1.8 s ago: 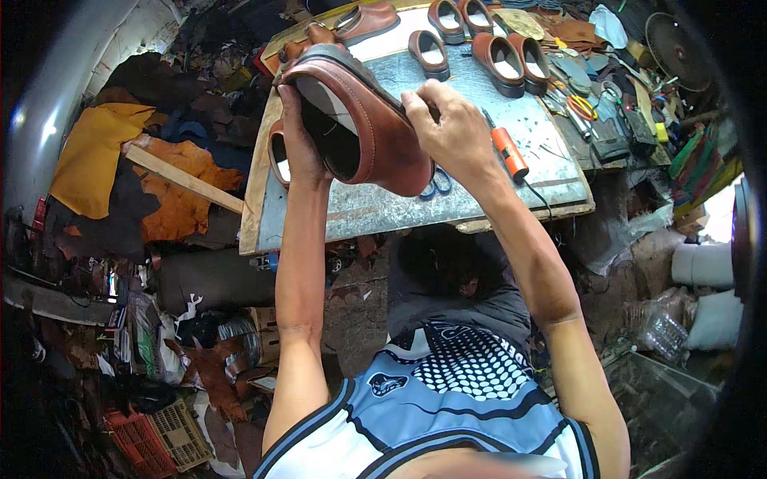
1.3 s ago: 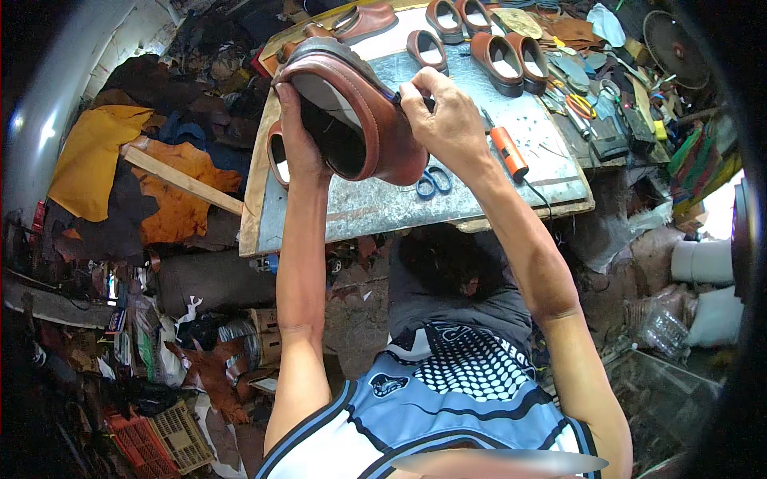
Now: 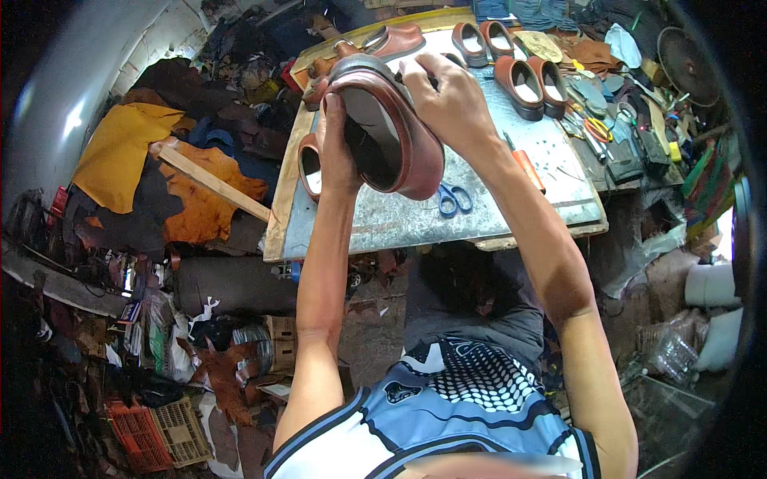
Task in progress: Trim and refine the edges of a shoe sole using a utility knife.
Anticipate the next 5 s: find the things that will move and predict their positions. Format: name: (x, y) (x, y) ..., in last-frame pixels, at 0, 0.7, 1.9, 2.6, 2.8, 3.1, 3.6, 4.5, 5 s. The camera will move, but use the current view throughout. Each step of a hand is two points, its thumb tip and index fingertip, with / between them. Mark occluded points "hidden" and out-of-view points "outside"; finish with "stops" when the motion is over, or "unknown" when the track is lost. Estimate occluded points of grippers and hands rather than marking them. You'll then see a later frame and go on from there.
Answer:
brown leather shoe with black sole: (383, 126) (378, 124) (361, 149) (365, 144) (366, 141) (361, 133) (350, 116) (344, 126) (364, 149)
small dark blue lighter: (427, 81) (420, 81) (419, 164) (426, 133) (428, 131) (425, 121) (419, 101) (446, 150) (459, 175)
left hand: (316, 96)/(356, 76) (323, 96)/(350, 78) (287, 131)/(315, 108) (293, 132)/(326, 102) (296, 130)/(328, 101) (286, 125)/(320, 91) (268, 115)/(302, 78) (267, 127)/(305, 88) (271, 141)/(309, 102)
right hand: (408, 66)/(412, 72) (403, 70)/(405, 68) (384, 178)/(391, 132) (415, 125)/(422, 127) (418, 122)/(424, 126) (415, 110)/(423, 116) (409, 90)/(412, 89) (393, 141)/(392, 118) (426, 189)/(441, 145)

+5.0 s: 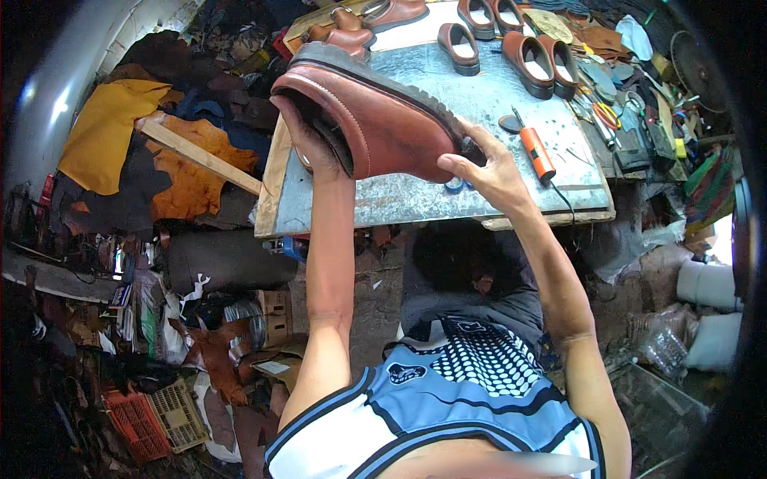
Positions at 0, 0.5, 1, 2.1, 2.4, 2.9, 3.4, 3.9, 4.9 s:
brown leather shoe with black sole: (369, 116) (390, 135) (410, 150) (372, 146) (381, 149) (383, 147) (393, 215) (399, 237) (397, 240)
small dark blue lighter: (471, 150) (491, 157) (476, 215) hidden hidden (489, 137) stops
orange-handled trimming tool: (536, 150) (536, 150) (536, 150) (536, 150) (536, 150) (543, 142) (450, 232) (463, 276) (459, 287)
left hand: (265, 107)/(308, 65) (334, 109)/(354, 96) (370, 137)/(364, 113) (357, 161)/(343, 126) (328, 124)/(339, 103) (344, 113)/(336, 110) (364, 170)/(340, 163) (390, 218)/(339, 195) (391, 224)/(339, 195)
right hand: (437, 163)/(453, 117) (466, 158)/(462, 148) (467, 180)/(454, 189) (397, 96)/(390, 95) (484, 130)/(492, 117) (540, 132)/(542, 119) (428, 214)/(434, 200) (428, 232)/(413, 198) (419, 240)/(408, 200)

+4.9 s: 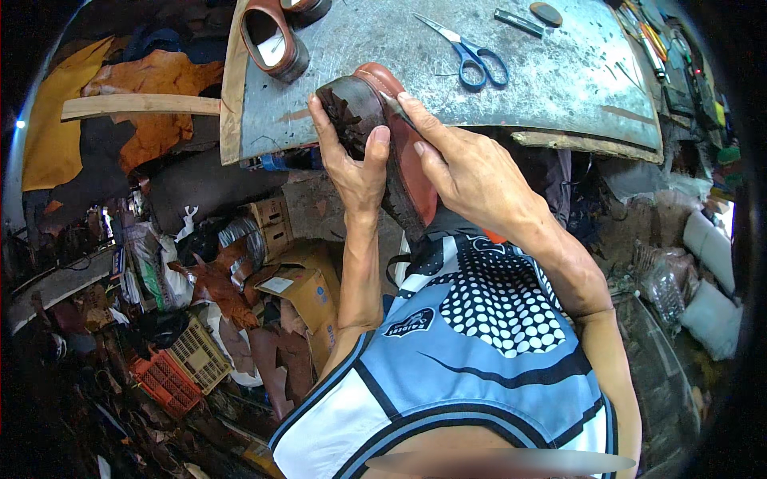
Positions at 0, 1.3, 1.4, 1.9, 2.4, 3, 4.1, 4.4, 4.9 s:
orange-handled trimming tool: (482, 222) (398, 120) (398, 120) (394, 111) (392, 111) (475, 234) (472, 202) (459, 206) (451, 204)
right hand: (426, 152)/(408, 98) (429, 165)/(414, 108) (428, 166)/(412, 107) (428, 158)/(408, 100) (424, 159)/(407, 100) (425, 163)/(414, 103) (438, 161)/(428, 81) (423, 166)/(414, 82) (425, 165)/(405, 83)

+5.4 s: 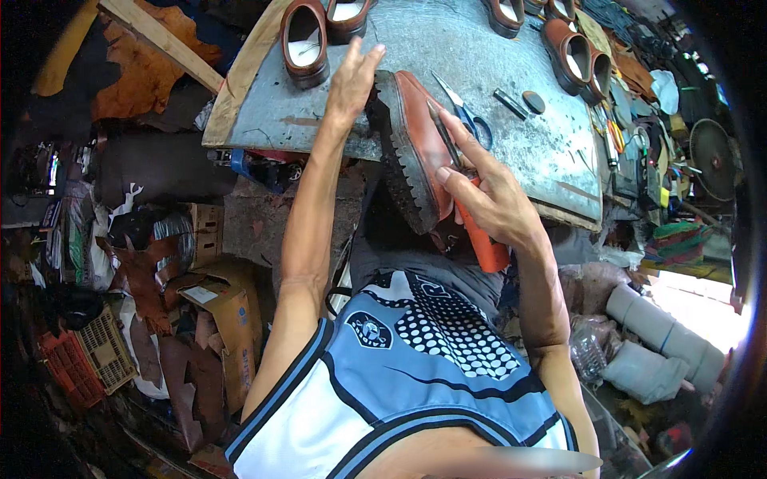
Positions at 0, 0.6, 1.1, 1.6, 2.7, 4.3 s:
brown leather shoe with black sole: (410, 148) (424, 154) stops
orange-handled trimming tool: (476, 212) (485, 229) (486, 237) (483, 231) (483, 246) (484, 242)
left hand: (373, 51)/(364, 39) (400, 64)/(403, 63) stops
right hand: (449, 176)/(444, 116) (450, 150)/(446, 107) (449, 156)/(445, 112) (448, 150)/(444, 109) (441, 162)/(446, 121) (442, 157)/(445, 117)

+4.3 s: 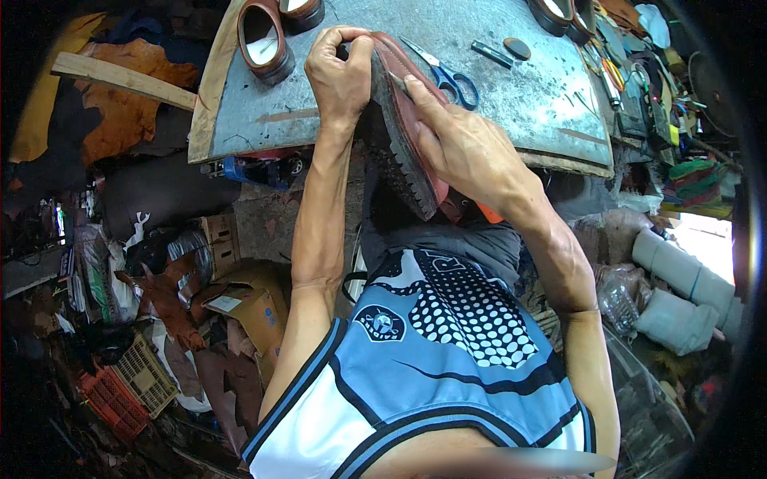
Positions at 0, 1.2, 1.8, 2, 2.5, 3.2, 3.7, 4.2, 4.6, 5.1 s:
brown leather shoe with black sole: (400, 126) (382, 129) (386, 128) (385, 128) (386, 128) (387, 124) (390, 123) (398, 118) stops
orange-handled trimming tool: (484, 208) (506, 195) (507, 205) (403, 88) (505, 194) (402, 90) (404, 91) (471, 220) stops
left hand: (361, 38)/(364, 35) (366, 53)/(362, 43) (376, 53)/(362, 37) (375, 52)/(360, 35) (375, 50)/(361, 34) (374, 44)/(363, 37) (377, 45)/(353, 31) (380, 47)/(340, 29) (376, 52)/(338, 33) (375, 49)/(346, 35)
right hand: (421, 124)/(417, 82) (436, 117)/(420, 76) (436, 126)/(425, 81) (437, 130)/(425, 84) (437, 111)/(424, 69) (432, 135)/(425, 87) (430, 135)/(422, 88) (423, 137)/(427, 91) (422, 132)/(425, 88) (421, 130)/(424, 87)

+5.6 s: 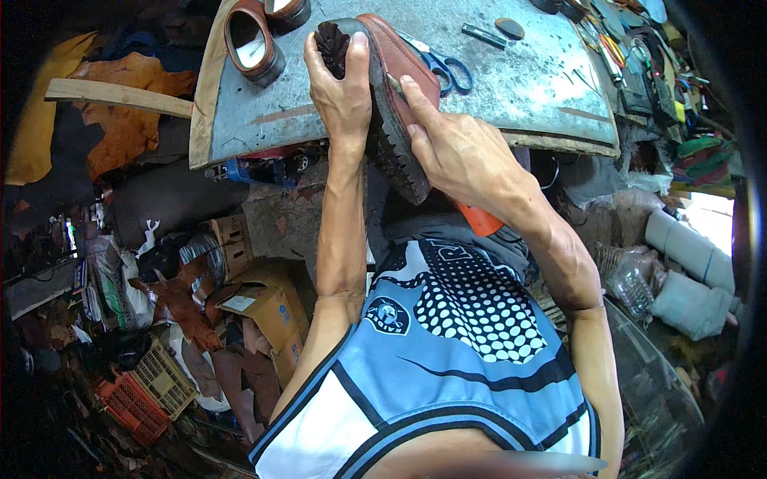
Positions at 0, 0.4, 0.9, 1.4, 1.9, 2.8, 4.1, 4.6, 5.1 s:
brown leather shoe with black sole: (389, 108) (390, 108) (391, 109) (390, 108) (391, 109) (389, 108) (388, 106) (390, 59) (381, 51)
orange-handled trimming tool: (475, 213) (477, 223) (473, 213) (472, 204) (475, 206) (477, 222) (473, 195) (489, 158) (472, 171)
left hand: (360, 42)/(325, 31) (361, 40)/(330, 29) (360, 42)/(328, 32) (361, 41)/(328, 32) (360, 42)/(326, 31) (358, 42)/(322, 31) (358, 41)/(325, 31) (336, 12)/(317, 24) (385, 46)/(401, 48)
right hand: (416, 132)/(418, 84) (420, 140)/(421, 93) (417, 129)/(417, 84) (417, 120)/(416, 75) (418, 124)/(417, 79) (422, 142)/(421, 95) (413, 112)/(412, 68) (455, 94)/(443, 51) (447, 121)/(434, 79)

